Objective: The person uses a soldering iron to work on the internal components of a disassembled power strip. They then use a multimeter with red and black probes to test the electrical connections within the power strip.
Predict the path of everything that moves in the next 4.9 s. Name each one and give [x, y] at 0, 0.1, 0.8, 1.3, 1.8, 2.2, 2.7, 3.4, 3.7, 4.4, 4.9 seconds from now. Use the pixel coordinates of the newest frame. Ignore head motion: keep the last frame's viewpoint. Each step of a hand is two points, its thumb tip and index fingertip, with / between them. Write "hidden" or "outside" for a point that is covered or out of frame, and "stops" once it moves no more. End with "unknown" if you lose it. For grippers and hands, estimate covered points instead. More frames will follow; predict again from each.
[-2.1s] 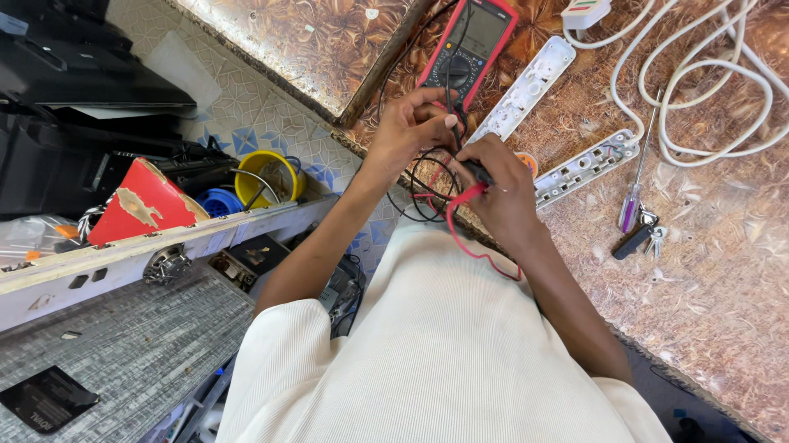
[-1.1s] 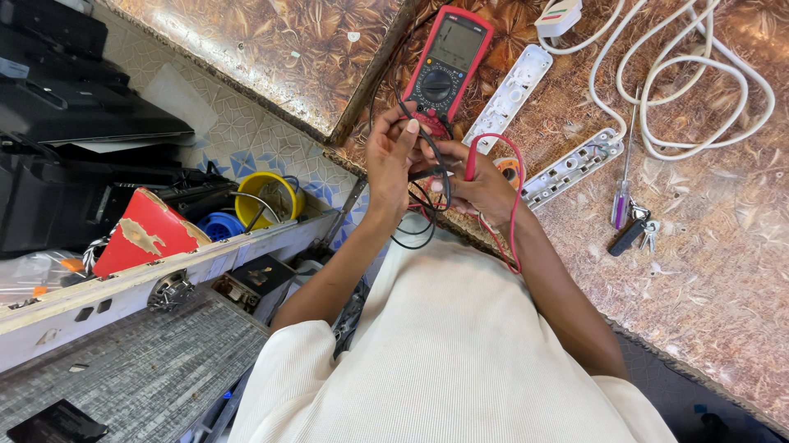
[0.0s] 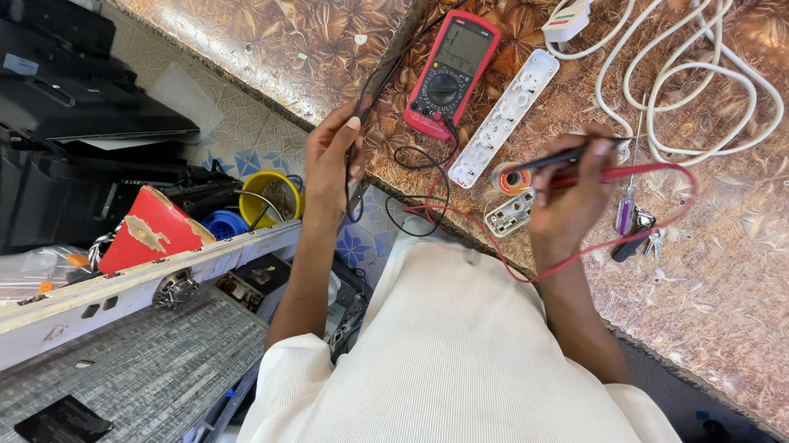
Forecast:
red multimeter probe: [579, 178] [639, 190] [660, 270] [613, 263] [692, 334] [764, 368] [617, 311] [594, 310] [626, 300] [648, 221] [639, 213]
black multimeter probe: [561, 156] [633, 180] [632, 262] [560, 252] [489, 158] [411, 146] [505, 265] [511, 259] [514, 239] [568, 172] [568, 179]
open power strip with metal contacts: [524, 208] [524, 208] [524, 208] [524, 208] [524, 208] [524, 208] [524, 208] [524, 208] [524, 208] [524, 208] [559, 194]
left hand: [357, 131]/[367, 105] [340, 126]/[348, 105] [293, 130]/[277, 97] [553, 244]/[582, 235] [504, 167]/[508, 155] [430, 152]/[405, 141] [542, 275]/[549, 267] [544, 262]/[546, 252] [541, 237]/[548, 227] [588, 176]/[589, 162] [587, 183]/[588, 170]
right hand: [605, 152]/[591, 139] [682, 166]/[663, 138] [661, 253]/[640, 213] [571, 242]/[574, 238] [751, 354]/[689, 301] outside/[762, 354] [572, 275]/[581, 267] [560, 276]/[551, 269] [604, 278]/[584, 253] [631, 203]/[638, 201] [626, 193]/[631, 186]

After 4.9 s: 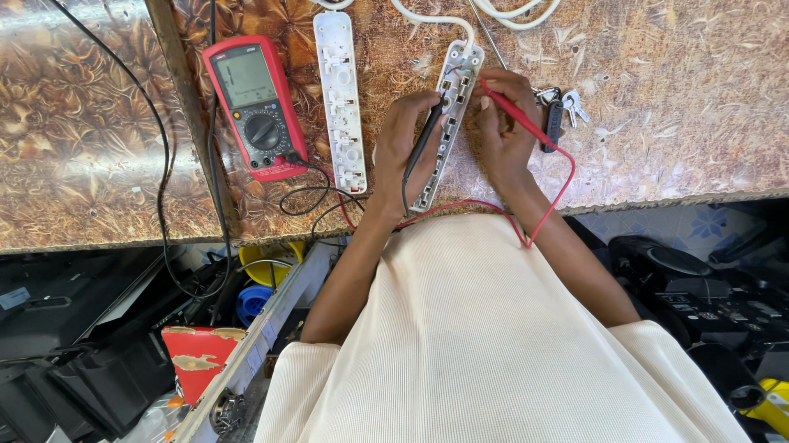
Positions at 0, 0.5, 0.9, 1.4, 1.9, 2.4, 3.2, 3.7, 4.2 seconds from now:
black multimeter probe: [425, 133] [398, 119] [312, 40] [342, 35] [342, 35] [346, 41] [351, 31] stops
left hand: [444, 125]/[439, 109] [418, 105]/[411, 86] [328, 19]/outside [350, 16]/[341, 11] [346, 13]/[342, 7] [344, 14]/[342, 13] [346, 17]/[337, 9] stops

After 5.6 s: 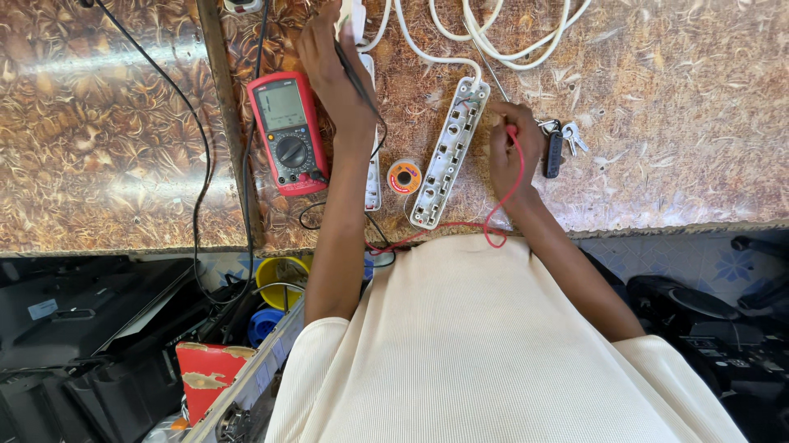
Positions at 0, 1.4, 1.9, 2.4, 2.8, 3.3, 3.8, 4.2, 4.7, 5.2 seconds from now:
red multimeter probe: [510, 127] [492, 100] [520, 108] [548, 145] [526, 132] stops
black multimeter probe: [353, 76] [410, 146] [443, 153] [440, 153] [437, 153] [438, 145] [372, 126] [370, 79] stops
open power strip with metal contacts: [450, 153] [439, 169] [442, 173] [442, 174] [438, 176] stops
white three-pin plug: [351, 18] [388, 48] stops
left hand: [350, 36]/[337, 11] [430, 104]/[436, 93] [470, 131]/[475, 128] [467, 128]/[471, 130] [467, 129]/[469, 133] [465, 131]/[471, 118] [385, 94]/[415, 87] [392, 66]/[386, 46] [388, 75]/[388, 57] [385, 77]/[382, 57]
right hand: [504, 125]/[494, 117] [478, 125]/[476, 131] [489, 123]/[475, 129] [507, 132]/[496, 126] [481, 134]/[489, 129] [477, 136]/[484, 128] stops

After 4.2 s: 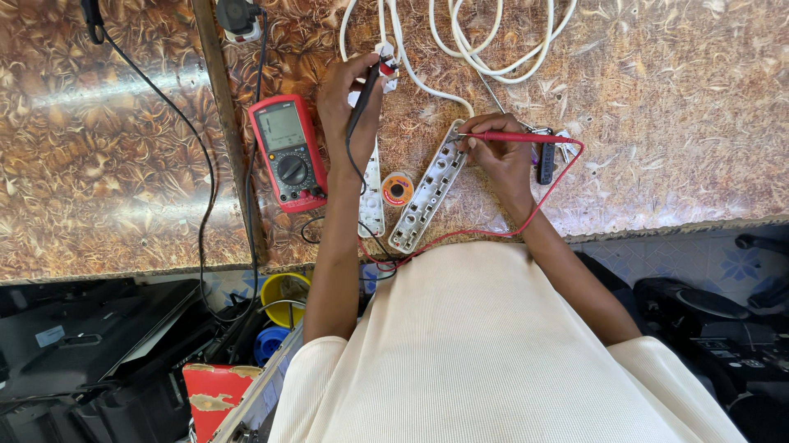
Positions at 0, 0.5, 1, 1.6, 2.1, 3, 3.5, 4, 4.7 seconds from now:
red multimeter probe: [515, 137] [514, 137] [513, 137] [513, 137] [513, 137] [534, 194] [522, 172] stops
black multimeter probe: [364, 98] [362, 103] [360, 102] [356, 101] [355, 100] [382, 142] [412, 133] stops
left hand: [384, 85]/[378, 67] [380, 93]/[380, 77] [379, 96]/[375, 77] [377, 94]/[373, 75] [377, 92]/[372, 74] [405, 125]/[403, 110] [340, 93]/[354, 78] [81, 77]/[95, 87] [492, 251]/[486, 240]
right hand: [469, 146]/[479, 139] [467, 146]/[477, 139] [467, 147]/[476, 140] [467, 147]/[476, 140] [468, 147]/[477, 140] [504, 173]/[494, 183] [573, 159]/[553, 129] [579, 163]/[568, 148] [470, 190]/[494, 149]

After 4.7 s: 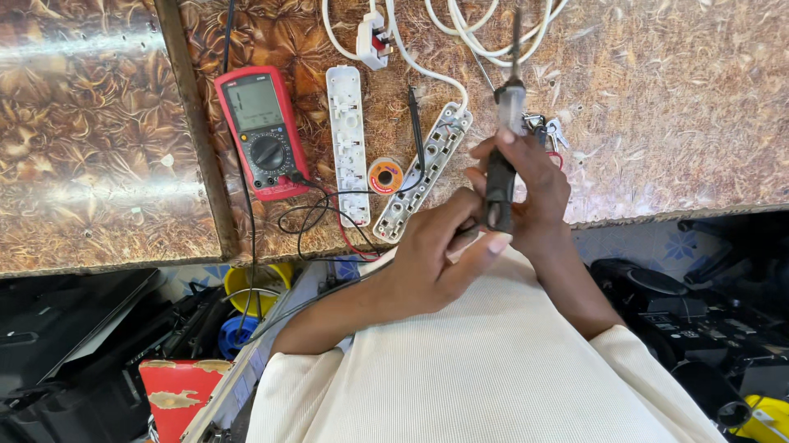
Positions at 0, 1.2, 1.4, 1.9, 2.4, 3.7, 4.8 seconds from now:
soldering iron: [507, 129] [679, 156] [664, 157] [636, 169] [615, 169] [599, 171] [535, 181]
left hand: [501, 247]/[492, 234] [461, 137]/[458, 134] [462, 137]/[457, 135] [456, 135]/[454, 134] [448, 134]/[446, 133] [455, 138]/[453, 138] [453, 137]/[446, 141]
right hand: [469, 178]/[503, 136] [699, 192]/[696, 173] [683, 189]/[682, 172] [651, 196]/[654, 184] [629, 203]/[634, 187] [611, 202]/[613, 188] [528, 186]/[535, 180]

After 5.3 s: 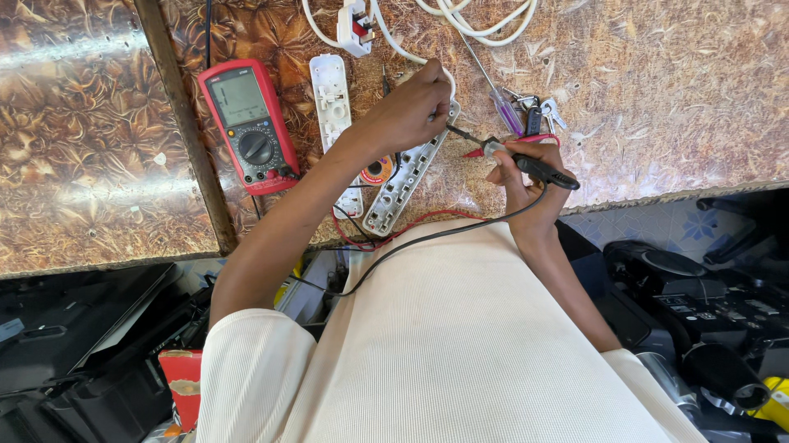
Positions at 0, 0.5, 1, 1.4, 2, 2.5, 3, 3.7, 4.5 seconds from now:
soldering iron: [510, 158] [508, 156] [542, 156] [546, 119] [477, 108] [471, 80] [479, 80] [485, 85] [551, 130]
open power strip with metal contacts: [412, 169] [410, 169] [414, 174] [420, 172] [423, 166] [446, 143] [455, 145] [454, 138] [450, 140]
left hand: [445, 124]/[439, 127] [440, 128]/[441, 131] [445, 134]/[441, 132] [449, 123]/[446, 125] [440, 110]/[438, 113] [443, 97]/[441, 95] [450, 98]/[448, 96] [451, 85]/[450, 92] [448, 88]/[440, 93]
right hand: [500, 160]/[511, 156] [501, 161]/[511, 156] [541, 162]/[552, 160] [529, 153]/[524, 134] [421, 170]/[453, 123] [440, 146]/[449, 96] [429, 144]/[456, 94] [432, 141]/[463, 97] [537, 177]/[553, 144]

